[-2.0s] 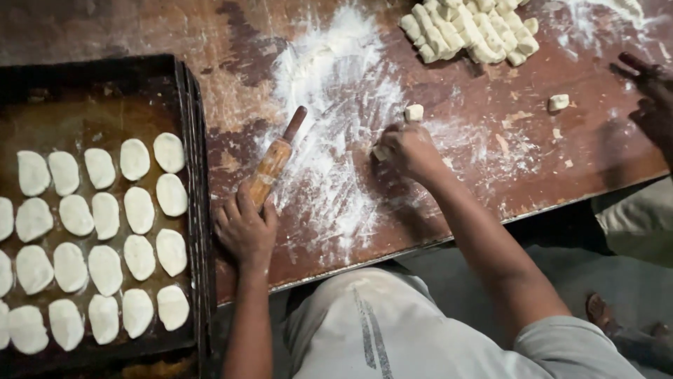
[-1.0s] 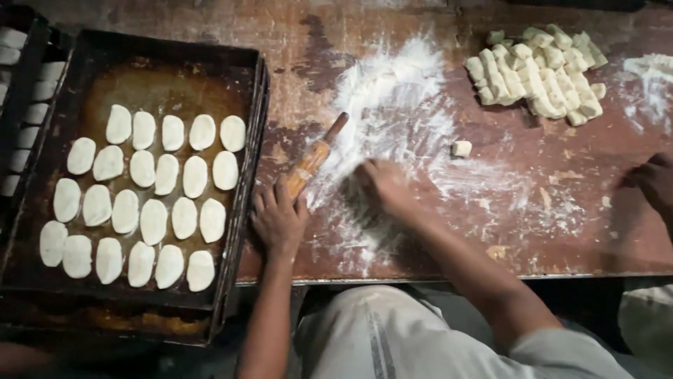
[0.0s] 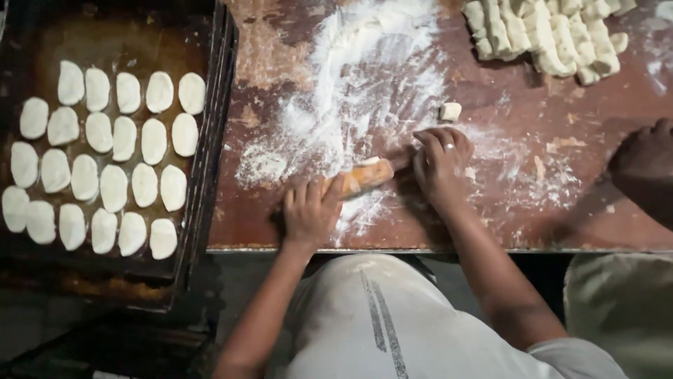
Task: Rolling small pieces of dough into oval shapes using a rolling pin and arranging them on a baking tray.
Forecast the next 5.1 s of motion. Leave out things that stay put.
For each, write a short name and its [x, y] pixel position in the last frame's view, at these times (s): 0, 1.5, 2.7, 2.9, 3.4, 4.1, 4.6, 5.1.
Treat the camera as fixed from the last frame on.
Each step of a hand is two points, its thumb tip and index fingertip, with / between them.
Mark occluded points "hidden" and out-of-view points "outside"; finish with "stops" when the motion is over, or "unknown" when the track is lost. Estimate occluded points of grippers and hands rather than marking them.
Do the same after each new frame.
wooden rolling pin: [363, 177] [312, 141] [272, 147] [272, 147] [280, 150] [325, 173] [393, 163] [336, 159]
small dough piece: [450, 112] [450, 112] [412, 137] [407, 144] [402, 159] [396, 177] stops
left hand: [343, 200]/[339, 174] [264, 176]/[257, 164] [270, 177]/[247, 154] [274, 175]/[249, 153] [276, 176]/[252, 156] [314, 194]/[295, 172] [379, 173]/[364, 161] [317, 176]/[325, 180]
right hand: [416, 148]/[417, 133] [20, 74]/outside [409, 138]/[412, 132] [412, 154]/[408, 139] [410, 72]/[403, 60] [432, 167]/[440, 155] [449, 143]/[461, 127] [406, 158]/[407, 143]

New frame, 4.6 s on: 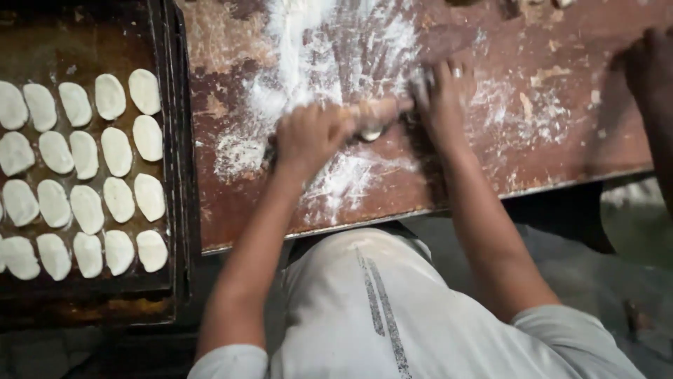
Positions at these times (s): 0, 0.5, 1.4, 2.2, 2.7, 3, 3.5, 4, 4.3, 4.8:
wooden rolling pin: [363, 116] [301, 120] [259, 112] [262, 114] [265, 111] [270, 102] [271, 105] [267, 108] [267, 108] [402, 121]
small dough piece: [369, 133] [369, 133] [139, 28] [152, 25] stops
small dough piece: hidden hidden hidden hidden outside [383, 120] [386, 140] [373, 134] [365, 131] [411, 131]
left hand: [350, 128]/[334, 119] [285, 140]/[295, 144] [261, 148]/[235, 126] [267, 144]/[238, 130] [272, 142]/[242, 126] [273, 135]/[241, 115] [275, 139]/[242, 121] [273, 140]/[239, 124] [270, 140]/[236, 121] [382, 132]/[370, 123]
right hand: [417, 86]/[426, 66] [373, 108]/[373, 91] [120, 3]/outside [476, 14]/[480, 12] outside [386, 110]/[386, 106] [390, 159]/[382, 149] [340, 25]/outside [364, 129]/[375, 117] [455, 86]/[470, 62]

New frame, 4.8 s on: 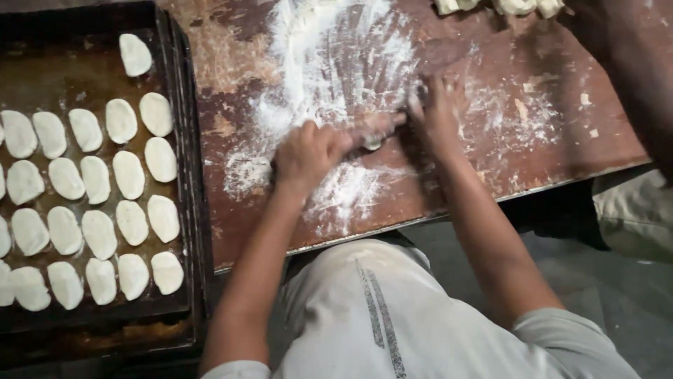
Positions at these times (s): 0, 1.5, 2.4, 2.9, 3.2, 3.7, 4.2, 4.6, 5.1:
wooden rolling pin: [363, 133] [241, 139] [256, 122] [257, 122] [258, 116] [261, 116] [275, 125] [272, 124] [347, 145]
small dough piece: [371, 142] [69, 59] [89, 56] stops
small dough piece: hidden hidden hidden [452, 8] [417, 51] [360, 121] [379, 70] [381, 102] [384, 141]
left hand: [344, 144]/[332, 136] [249, 162]/[222, 140] [253, 160]/[225, 140] [257, 154]/[229, 137] [256, 153]/[228, 132] [263, 152]/[232, 131] [272, 160]/[244, 140] [272, 158]/[242, 139] [327, 175]/[312, 152]
right hand: [410, 99]/[421, 76] [58, 42]/[40, 31] outside [451, 1]/outside [414, 42]/[426, 36] [365, 117]/[357, 109] [387, 79]/[381, 72] [337, 88]/[345, 78] [428, 116]/[434, 99]

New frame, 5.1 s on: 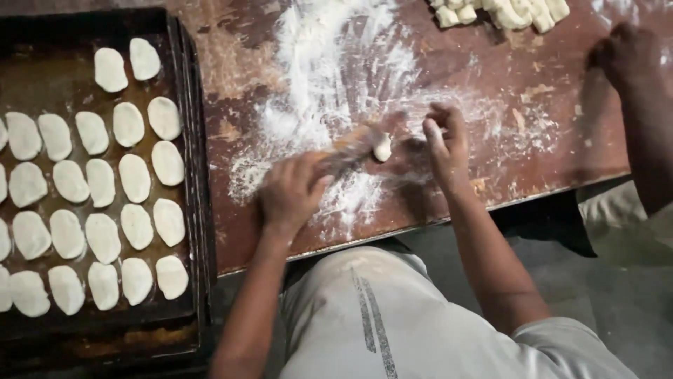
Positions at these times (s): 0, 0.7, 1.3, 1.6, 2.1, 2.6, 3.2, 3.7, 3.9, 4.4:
wooden rolling pin: [349, 149] [384, 161] [265, 136] [261, 136] [250, 140] [251, 129] [259, 134] [261, 121] [263, 123] [274, 126]
small dough piece: [382, 147] [382, 147] [360, 137] [177, 59] [57, 55] stops
small dough piece: hidden hidden hidden hidden hidden hidden [479, 13] [361, 116] [367, 135] [361, 34]
left hand: [329, 178]/[315, 156] [366, 180]/[364, 151] [265, 166]/[243, 145] [262, 163]/[236, 142] [256, 168]/[232, 142] [256, 160]/[231, 143] [261, 164]/[233, 146] [261, 153]/[232, 136] [261, 156]/[232, 139] [270, 158]/[243, 144]
right hand: [427, 123]/[432, 107] [439, 128]/[442, 113] [360, 126]/[366, 123] [162, 36]/[157, 25] [124, 32]/[113, 15] [445, 56]/[446, 58] [474, 23]/[475, 14] [364, 111]/[359, 102] [370, 148]/[361, 135] [369, 40]/[359, 31]

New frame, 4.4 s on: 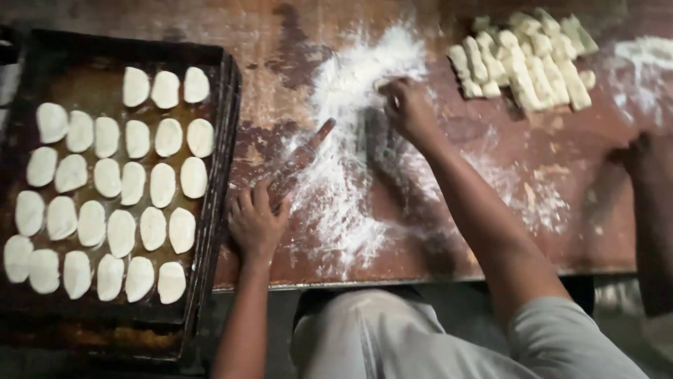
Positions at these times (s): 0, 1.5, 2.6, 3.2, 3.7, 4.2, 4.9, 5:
wooden rolling pin: [293, 168] [367, 209] [266, 176] [279, 162] [279, 163] [286, 160] [293, 165] [293, 162]
small dough piece: [386, 93] [373, 184] [81, 86] [92, 85] stops
small dough piece: hidden hidden hidden hidden [507, 83] [374, 169] [382, 171] [379, 173]
left hand: [285, 197]/[262, 182] [343, 234]/[341, 204] [250, 205]/[235, 186] [271, 193]/[255, 170] [269, 192]/[252, 171] [275, 188]/[255, 167] [285, 193]/[263, 172] [285, 194]/[262, 174]
right hand: [392, 100]/[383, 91] [423, 182]/[427, 168] [69, 74]/[55, 64] [413, 122]/[417, 123] [495, 83]/[516, 80] [382, 167]/[381, 160] [386, 181]/[382, 172] [378, 133]/[369, 128]

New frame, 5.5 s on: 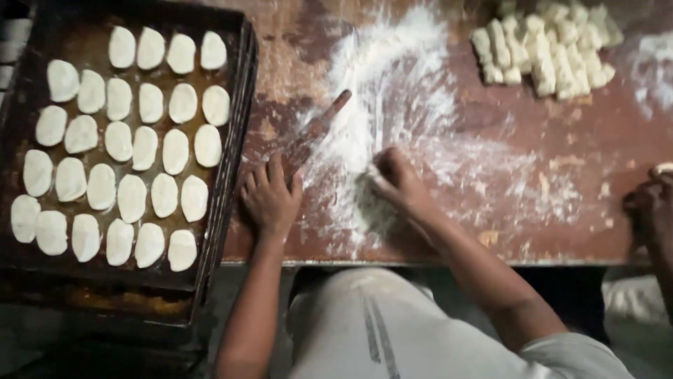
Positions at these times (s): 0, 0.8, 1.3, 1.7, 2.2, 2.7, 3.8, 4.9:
wooden rolling pin: [305, 145] [385, 176] [302, 155] [293, 158] [268, 160] [295, 144] [305, 141] [311, 145]
small dough piece: [375, 173] [386, 163] [386, 178] [331, 134] [98, 42] stops
left hand: [298, 173]/[275, 153] [357, 183]/[347, 176] [291, 184]/[276, 159] [298, 184]/[286, 161] [266, 188]/[248, 159] [287, 175]/[270, 151] [294, 169]/[273, 147] [304, 173]/[280, 155]
right hand: [368, 177]/[373, 167] [432, 152]/[437, 138] [394, 168]/[398, 153] [326, 113]/[325, 103] [66, 27]/[56, 10] [393, 86]/[397, 82] [420, 143]/[417, 136] [379, 95]/[375, 77]

